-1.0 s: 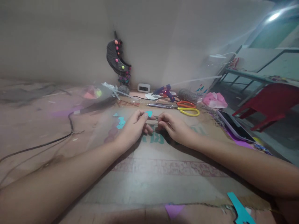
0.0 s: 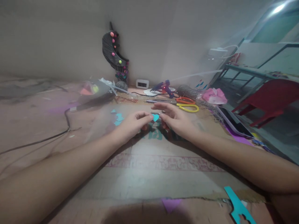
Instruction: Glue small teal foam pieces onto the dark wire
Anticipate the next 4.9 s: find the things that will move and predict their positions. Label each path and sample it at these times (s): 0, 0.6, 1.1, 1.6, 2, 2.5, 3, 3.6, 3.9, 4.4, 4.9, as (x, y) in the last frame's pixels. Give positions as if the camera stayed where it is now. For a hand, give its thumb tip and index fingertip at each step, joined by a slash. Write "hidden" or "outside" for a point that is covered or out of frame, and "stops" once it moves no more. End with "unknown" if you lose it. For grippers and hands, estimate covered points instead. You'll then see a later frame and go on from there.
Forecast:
dark wire with teal foam piece: (156, 118) (150, 112) (152, 114) (154, 116) (154, 117) (155, 116) (154, 116) (154, 118) (156, 114) (159, 114) (157, 117)
left hand: (155, 117)/(151, 123) (150, 111)/(148, 116) (151, 113)/(150, 117) (153, 115)/(150, 121) (153, 116)/(151, 121) (156, 117)/(156, 119) (153, 120)/(156, 116) (155, 123)/(156, 116) (147, 115)/(152, 113) (147, 110)/(145, 112) (144, 109)/(144, 116)
right hand: (159, 115)/(154, 106) (157, 118)/(156, 119) (158, 117)/(157, 118) (157, 118)/(159, 119) (157, 118)/(159, 118) (157, 118)/(158, 119) (155, 118)/(157, 120) (157, 117)/(158, 121) (158, 113)/(161, 118) (160, 111)/(165, 118) (158, 115)/(162, 119)

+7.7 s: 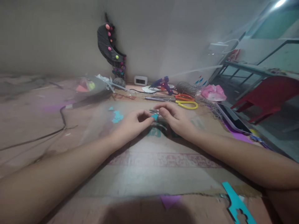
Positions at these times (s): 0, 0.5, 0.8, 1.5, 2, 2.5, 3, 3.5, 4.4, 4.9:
dark wire with teal foam piece: (155, 117) (150, 109) (151, 109) (149, 108) (153, 113) (153, 114) (152, 112) (148, 107) stops
small metal thread snips: (155, 112) (155, 112) (155, 112) (155, 112) (155, 112) (155, 112) (155, 112) (155, 112) (162, 111) (171, 91)
left hand: (154, 118)/(153, 121) (150, 109)/(147, 114) (151, 110)/(147, 115) (148, 108)/(145, 113) (152, 113)/(150, 118) (152, 115)/(150, 120) (152, 114)/(149, 120) (147, 109)/(145, 114) stops
right hand: (160, 109)/(155, 110) (153, 117)/(154, 118) (152, 120)/(149, 116) (153, 150)/(162, 148) (154, 114)/(154, 117) (154, 115)/(157, 119) (161, 104)/(157, 115) (170, 96)/(172, 98) (167, 113)/(162, 110) (173, 95)/(170, 90)

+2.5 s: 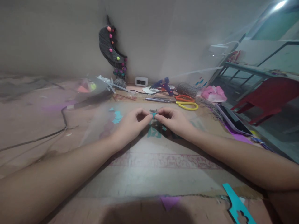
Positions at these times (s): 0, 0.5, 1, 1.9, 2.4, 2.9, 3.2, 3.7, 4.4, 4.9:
dark wire with teal foam piece: (154, 115) (152, 113) (148, 108) stops
small metal thread snips: (161, 114) (161, 114) (161, 114) (163, 112) (172, 92) hidden (223, 65) (181, 102) (175, 110) (174, 112)
left hand: (152, 116)/(150, 121) (152, 115)/(149, 120) (147, 110)/(146, 115) stops
right hand: (155, 116)/(157, 120) (161, 105)/(158, 115) (170, 97)/(172, 99) (167, 114)/(162, 111) (174, 96)/(171, 90) (202, 82)/(197, 64) (194, 74)/(198, 82) (171, 104)/(171, 104) (170, 111)/(170, 110) (166, 113)/(167, 113)

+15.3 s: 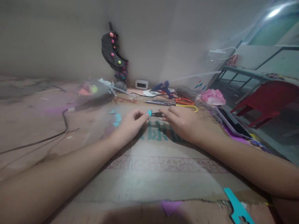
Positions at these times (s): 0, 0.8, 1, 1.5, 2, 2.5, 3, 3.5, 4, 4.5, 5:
dark wire with teal foam piece: (150, 113) (151, 113) (150, 112) (150, 112) (151, 113) (150, 111) (154, 115) (155, 117) stops
small metal thread snips: (160, 115) (160, 115) (160, 118) (160, 114) (160, 116) (166, 114) (167, 108) stops
left hand: (150, 114)/(147, 121) (150, 114)/(147, 121) (149, 114)/(146, 120) (149, 113)/(146, 120) (149, 114)/(146, 121) (149, 112)/(147, 118) (153, 117)/(151, 118) (153, 117)/(151, 121) (154, 118)/(151, 122) stops
right hand: (164, 118)/(161, 112) (163, 119)/(160, 114) (163, 121)/(159, 113) (164, 118)/(161, 112) (163, 119)/(160, 113) (165, 118)/(161, 109) (170, 107)/(167, 100) (161, 115)/(159, 114) (157, 120)/(156, 124) (157, 120)/(158, 125) (162, 116)/(158, 106)

